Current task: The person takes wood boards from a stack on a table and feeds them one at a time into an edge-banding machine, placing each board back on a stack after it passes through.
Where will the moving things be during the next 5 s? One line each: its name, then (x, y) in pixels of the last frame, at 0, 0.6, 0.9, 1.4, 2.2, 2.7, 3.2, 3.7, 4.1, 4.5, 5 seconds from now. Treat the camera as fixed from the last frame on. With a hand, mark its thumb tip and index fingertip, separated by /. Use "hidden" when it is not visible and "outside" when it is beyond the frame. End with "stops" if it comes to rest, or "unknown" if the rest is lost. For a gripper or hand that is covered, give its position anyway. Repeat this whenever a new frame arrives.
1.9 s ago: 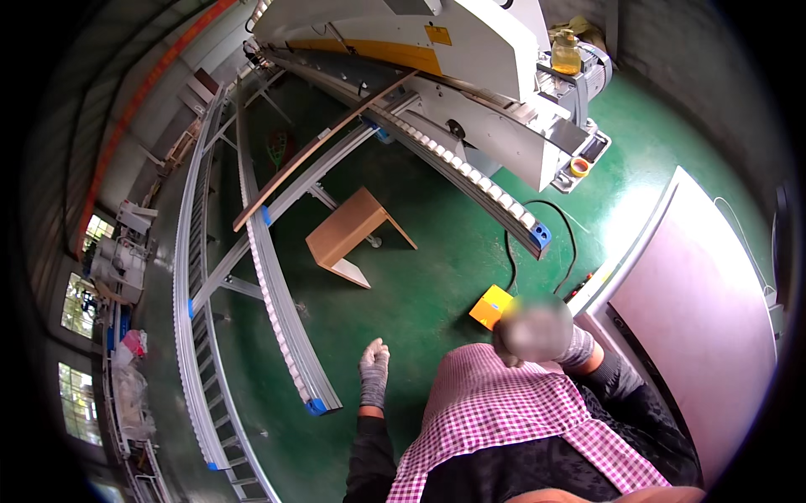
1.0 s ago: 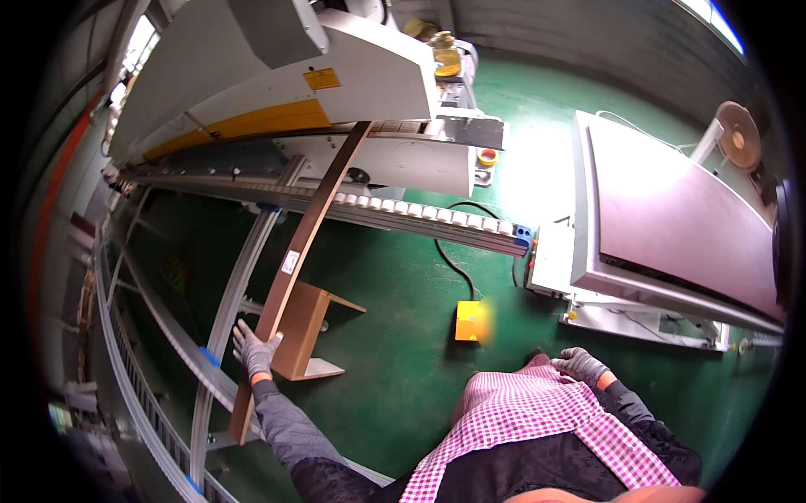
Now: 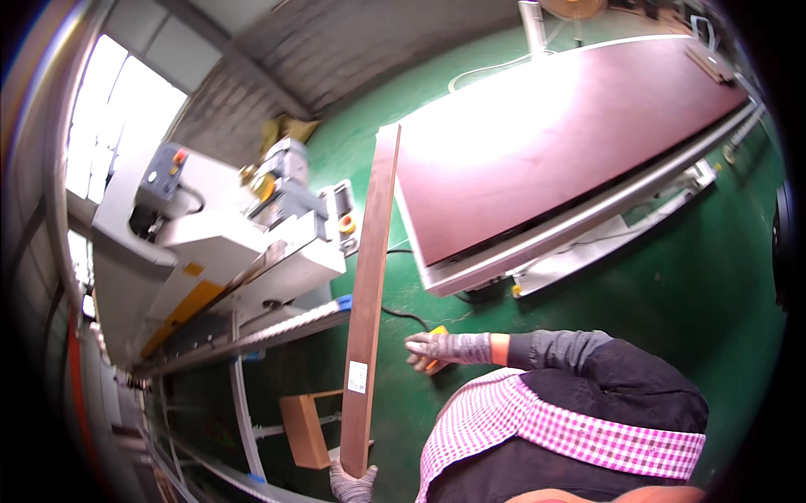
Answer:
long narrow brown board: (363, 333) (521, 151) (556, 102) (537, 83) (519, 88) (514, 88) (521, 76) stops
left hand: (376, 468)/(342, 451) (451, 253)/(430, 221) (490, 175)/(473, 149) (492, 131)/(476, 117) (508, 250)/(481, 241) (509, 243)/(481, 236) (464, 238)/(444, 226) (367, 292)/(349, 288) (362, 293)/(341, 288) (347, 310)/(318, 307) (268, 312)/(239, 315)
right hand: (407, 343)/(405, 346) (528, 175)/(532, 176) (551, 125)/(553, 111) (550, 96)/(547, 82) (539, 85)/(537, 71) (531, 99)/(526, 82) (467, 196)/(463, 176) (469, 203)/(464, 180) (457, 206)/(456, 184) (457, 206)/(454, 184) (476, 201)/(469, 180)

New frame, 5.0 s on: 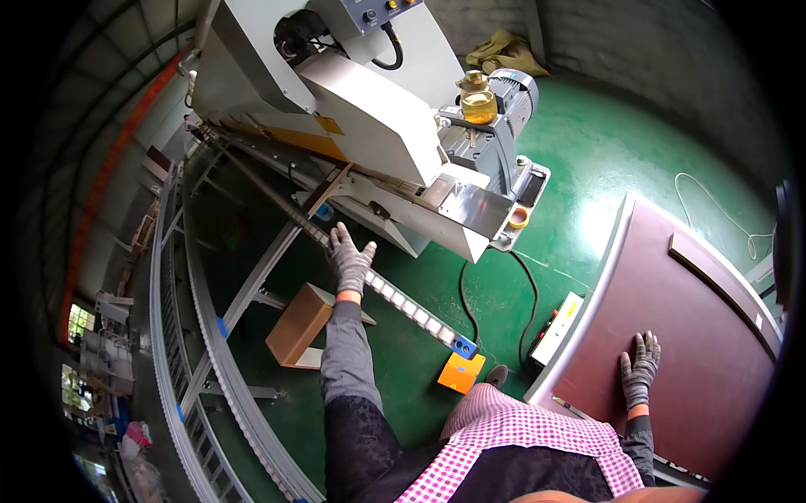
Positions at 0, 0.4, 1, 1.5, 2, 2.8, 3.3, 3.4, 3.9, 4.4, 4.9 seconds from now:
medium brown board with label: (327, 189) (358, 192) (383, 221) (512, 357) (567, 362) (612, 339) (653, 355) (655, 355) hidden hidden hidden
left hand: (371, 245)/(338, 221) (360, 214)/(332, 187) (377, 246)/(368, 228) (462, 389)/(500, 383) (511, 398)/(544, 388) (585, 368)/(582, 355) (652, 368)/(668, 337) (672, 382)/(677, 357) (673, 420)/(684, 390) (659, 423)/(668, 393) (659, 430)/(668, 403)
right hand: (625, 357)/(641, 336) (631, 366)/(644, 345) (628, 365)/(642, 343) (617, 356)/(633, 337) (614, 369)/(626, 348) (653, 366)/(657, 355) (647, 356)/(658, 339) (638, 349)/(650, 333) stops

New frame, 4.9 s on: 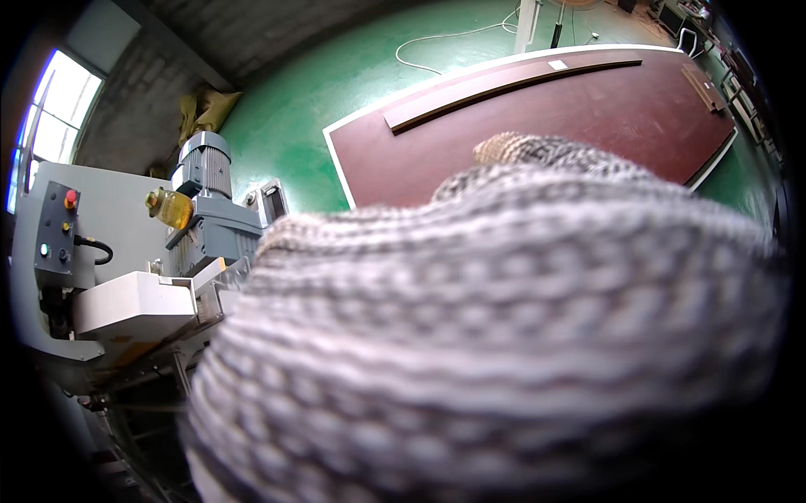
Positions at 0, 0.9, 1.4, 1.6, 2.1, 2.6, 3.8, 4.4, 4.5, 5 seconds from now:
left hand: (476, 343)/(455, 307) (465, 361)/(442, 333) (483, 365)/(460, 340) (496, 360)/(472, 336) (493, 377)/(465, 361) (378, 431)/(366, 436) (316, 380)/(295, 374) (215, 383)/(220, 384) (208, 380)/(215, 383) (186, 369)/(198, 378)
right hand: (466, 209)/(456, 194) (449, 221)/(448, 202) unknown

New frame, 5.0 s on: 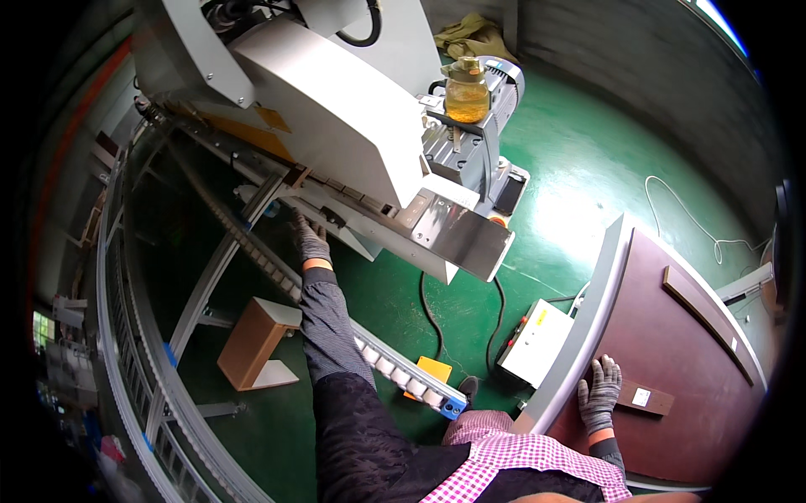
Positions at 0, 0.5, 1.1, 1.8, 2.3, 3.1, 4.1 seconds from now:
short brown board: (291, 182) (326, 209) (567, 381) (645, 392) (642, 388) (647, 395) hidden
short brown board: hidden hidden hidden hidden (280, 194) (343, 217) (659, 404)
left hand: (295, 208)/(288, 222) (314, 208)/(307, 205) (535, 376)/(522, 350) (538, 382)/(536, 366) (378, 294)/(370, 280) (336, 209)/(323, 206) (580, 395)/(577, 375)
right hand: (583, 384)/(597, 362) (586, 383)/(596, 364) (560, 418)/(583, 381) (623, 409)/(644, 370) (627, 409)/(641, 372) (650, 405)/(672, 374) (629, 407)/(642, 380)

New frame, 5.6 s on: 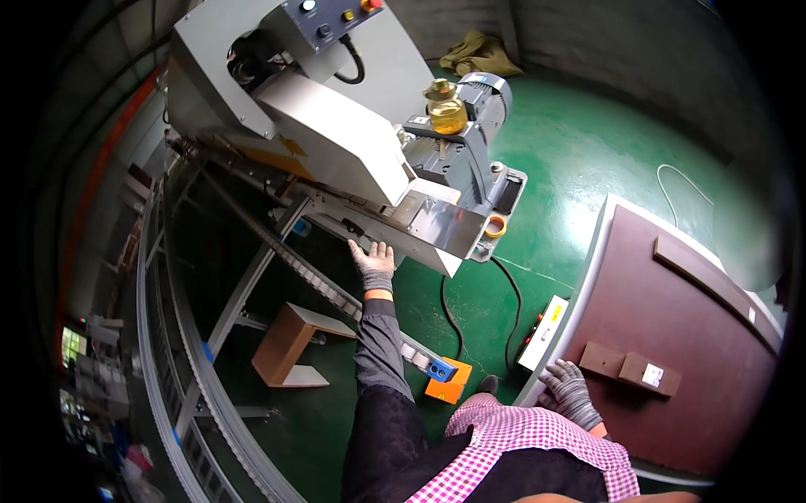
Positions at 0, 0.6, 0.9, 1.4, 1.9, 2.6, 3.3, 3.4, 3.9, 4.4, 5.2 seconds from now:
short brown board: hidden (311, 200) (336, 212) (368, 236) (594, 366) (649, 369) (653, 371) (653, 371) (653, 371) (653, 371) hidden
short brown board: hidden hidden hidden hidden hidden hidden (339, 210) (353, 210) (382, 256) (607, 383) (645, 366)
left hand: (347, 240)/(359, 246) (313, 224)/(320, 233) (318, 221)/(322, 229) (353, 262)/(346, 257) (564, 361)/(559, 340) (498, 344)/(495, 328) (324, 232)/(331, 246) (330, 221)/(337, 235) (360, 277)/(360, 281) (569, 385)/(572, 363) (575, 377)/(580, 331)
right hand: (541, 398)/(543, 377) (542, 407)/(548, 385) (545, 412)/(552, 388) (537, 401)/(541, 375) (592, 385)/(613, 341) (636, 388)/(657, 339) (552, 388)/(552, 365) (559, 388)/(563, 367) (558, 395)/(558, 377) (598, 410)/(614, 360) (645, 386)/(681, 356)

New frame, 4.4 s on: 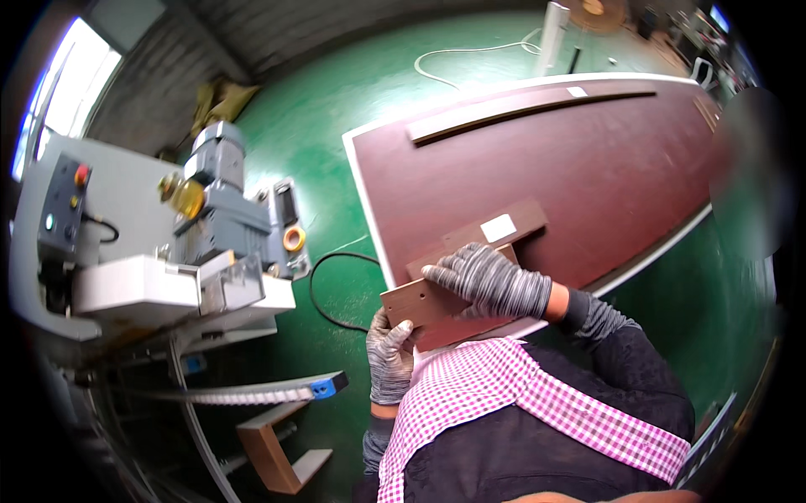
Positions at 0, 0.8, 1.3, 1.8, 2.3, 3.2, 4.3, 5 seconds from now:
medium brown board with label: (474, 245) (463, 255) (504, 237) (574, 190) (645, 155) (678, 104) hidden hidden
short brown board: (447, 288) (489, 235) (527, 218) (595, 171) (659, 143) (686, 97) hidden hidden
medium narrow brown board: hidden hidden hidden hidden hidden hidden (248, 407) (214, 370)
left hand: (406, 322)/(400, 301) (440, 296)/(405, 261) (470, 282)/(443, 251) (551, 225)/(529, 193) (638, 177)/(618, 158) (679, 112)/(662, 96) (389, 393)/(344, 421) (247, 366)/(217, 368)
right hand: (465, 314)/(431, 268) (499, 254)/(510, 201) (528, 222)/(523, 232) (597, 172)/(593, 182) (660, 143)/(656, 148) (687, 93)/(683, 97) (549, 234)/(535, 213) (407, 346)/(397, 336)

